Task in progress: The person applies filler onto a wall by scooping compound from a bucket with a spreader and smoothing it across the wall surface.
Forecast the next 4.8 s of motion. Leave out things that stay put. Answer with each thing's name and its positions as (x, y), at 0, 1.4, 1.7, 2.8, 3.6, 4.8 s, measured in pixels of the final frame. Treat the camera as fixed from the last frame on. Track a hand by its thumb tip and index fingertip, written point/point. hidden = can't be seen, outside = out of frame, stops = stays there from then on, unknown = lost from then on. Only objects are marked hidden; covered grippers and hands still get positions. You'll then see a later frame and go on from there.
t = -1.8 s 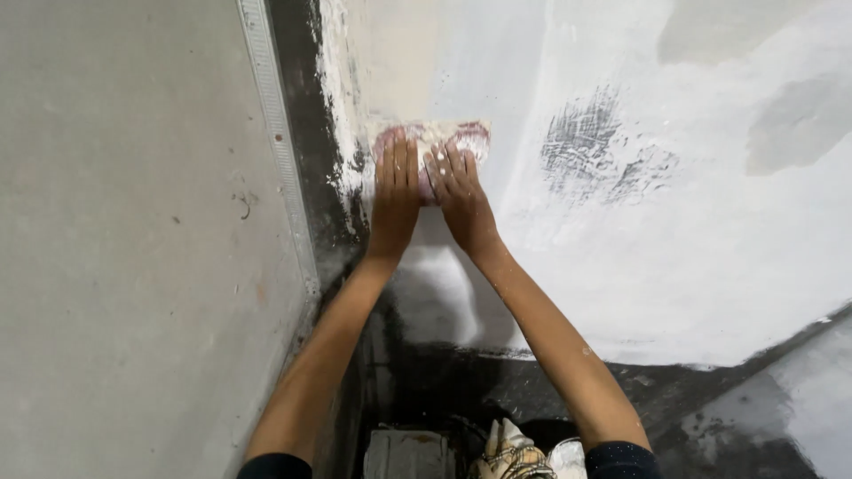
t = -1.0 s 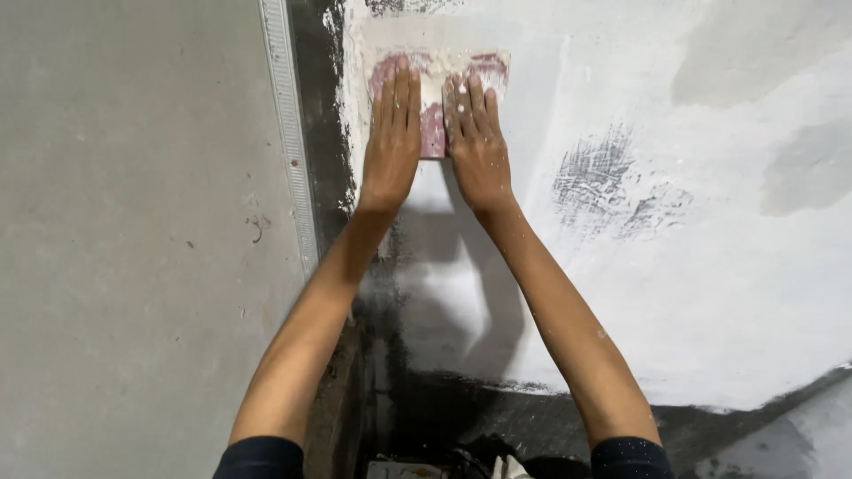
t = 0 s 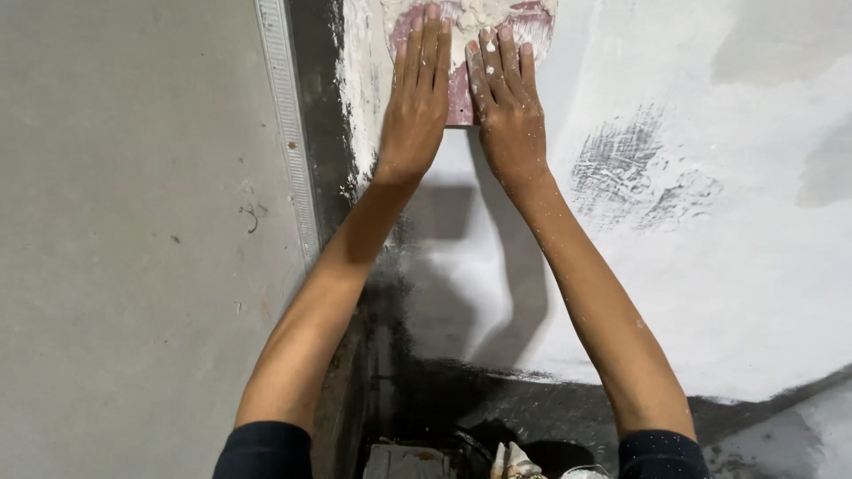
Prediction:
pink plastic filler spreader: (465, 56) (456, 68) (461, 160) (429, 163) (432, 121) (423, 173)
left hand: (413, 87)/(441, 26) (410, 96)/(439, 37) (430, 170)/(441, 136) (409, 176)/(410, 137) (404, 135)/(415, 93) (392, 184)/(397, 142)
right hand: (490, 88)/(474, 42) (487, 101)/(469, 53) (481, 186)/(466, 150) (447, 187)/(434, 156) (457, 143)/(441, 107) (441, 199)/(423, 169)

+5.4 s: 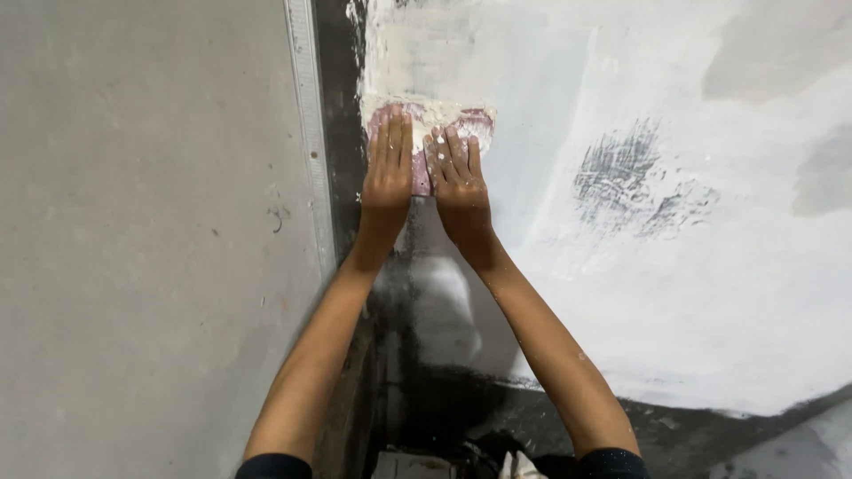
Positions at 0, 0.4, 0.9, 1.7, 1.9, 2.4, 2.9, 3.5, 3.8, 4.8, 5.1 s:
pink plastic filler spreader: (427, 146) (433, 175) (433, 164) (461, 115) (456, 158) (452, 168) (456, 69) (455, 127) (444, 191) (423, 154) (421, 54)
left hand: (377, 166)/(405, 116) (400, 186)/(412, 151) (404, 176)/(412, 140) (410, 140)/(442, 85) (418, 175)/(441, 135) (417, 185)/(436, 151) (416, 97)/(436, 42) (410, 150)/(438, 103) (427, 204)/(430, 171) (415, 164)/(405, 130) (379, 91)/(402, 33)
right hand: (449, 179)/(429, 143) (447, 192)/(432, 172) (456, 184)/(438, 156) (485, 141)/(470, 104) (475, 183)/(464, 152) (468, 186)/(453, 168) (484, 101)/(473, 57) (473, 153)/(465, 122) (448, 213)/(450, 188) (433, 177)/(426, 145) (459, 79)/(419, 38)

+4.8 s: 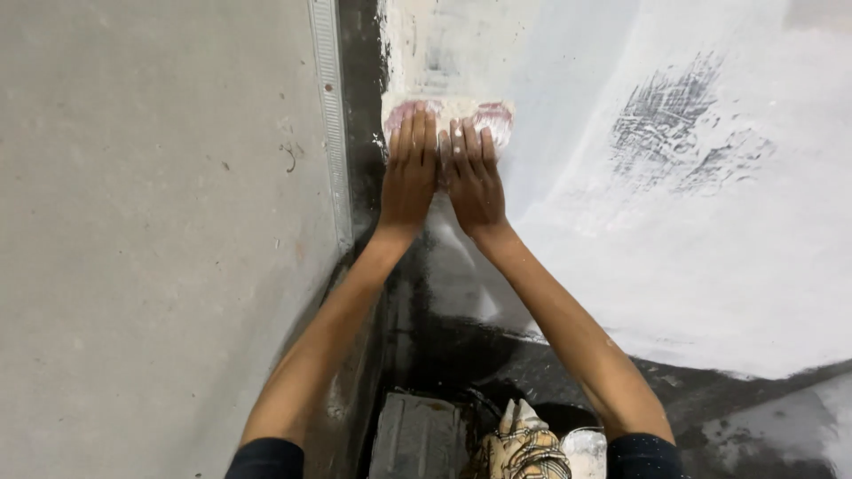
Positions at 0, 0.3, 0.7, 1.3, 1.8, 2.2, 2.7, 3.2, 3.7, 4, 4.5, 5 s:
pink plastic filler spreader: (445, 138) (447, 25) (454, 46) (445, 119) (442, 56) (434, 214) (437, 55) (455, 188) (439, 129) (451, 239) (450, 328) (452, 357)
left hand: (435, 149)/(427, 111) (398, 67)/(427, 1) (405, 78)/outside (427, 137)/(429, 89) (401, 82)/(429, 17) (408, 230)/(426, 191) (395, 87)/(423, 21) (429, 197)/(439, 157) (402, 150)/(423, 101) (421, 263)/(444, 220) (440, 343)/(441, 311) (439, 368)/(443, 339)
right hand: (453, 163)/(448, 128) (488, 55)/(447, 6) (473, 81)/(454, 30) (445, 145)/(441, 114) (465, 81)/(447, 42) (451, 232)/(436, 202) (459, 86)/(438, 44) (455, 203)/(451, 178) (452, 150)/(440, 123) (466, 261)/(452, 235) (458, 349)/(453, 322) (463, 375)/(457, 351)

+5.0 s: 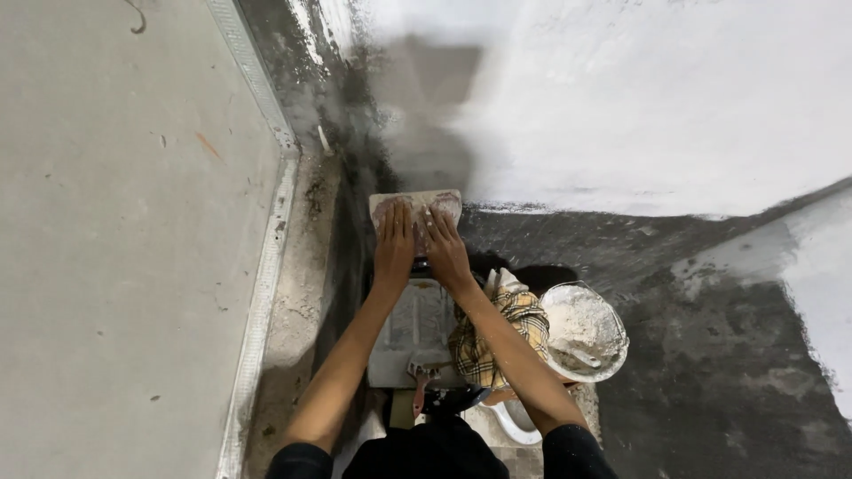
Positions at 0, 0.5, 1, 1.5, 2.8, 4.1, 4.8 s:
pink plastic filler spreader: (417, 222) (422, 229) (456, 291) (498, 381) outside outside outside
left hand: (405, 234)/(404, 205) (409, 252)/(412, 213) (444, 305)/(447, 276) (490, 391)/(485, 364) outside outside outside/(604, 468)
right hand: (429, 239)/(419, 216) (438, 248)/(426, 224) (469, 309)/(464, 287) (512, 401)/(506, 374) outside outside outside

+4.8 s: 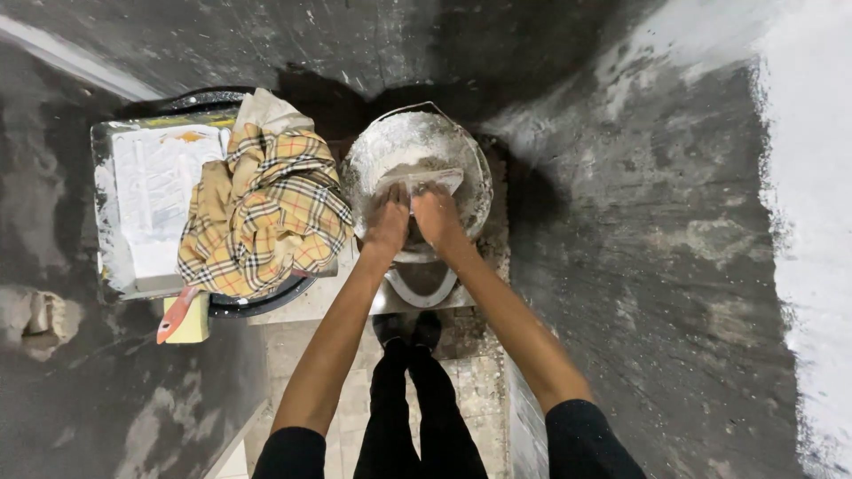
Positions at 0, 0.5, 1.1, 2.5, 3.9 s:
left hand: (398, 217)/(400, 183) (400, 212)/(404, 198) (392, 200)/(389, 199) (375, 207)/(359, 161) (372, 215)/(337, 165)
right hand: (415, 201)/(419, 204) (417, 203)/(417, 203) (406, 191)/(414, 196) (403, 192)/(406, 186) (417, 214)/(422, 213)

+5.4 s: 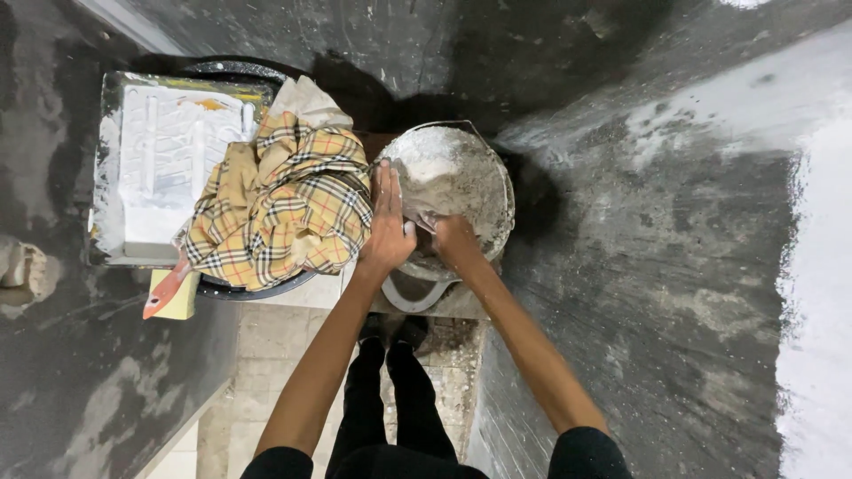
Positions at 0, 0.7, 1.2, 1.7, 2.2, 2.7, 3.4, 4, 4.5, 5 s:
pink plastic filler spreader: (423, 217) (421, 219) (454, 225) (490, 178) (435, 168) (310, 166) (120, 76) outside outside hidden
left hand: (405, 225)/(389, 168) (405, 227)/(391, 171) (409, 227)/(426, 195) (450, 200)/(466, 163) (397, 187)/(408, 149) (284, 182)/(278, 146) (109, 108)/(80, 59) outside unknown
right hand: (433, 231)/(427, 220) (431, 234)/(434, 230) (447, 250)/(445, 225) (488, 212)/(489, 179) (440, 206)/(432, 170) (325, 208)/(311, 166) (150, 133)/(121, 83) outside outside unknown

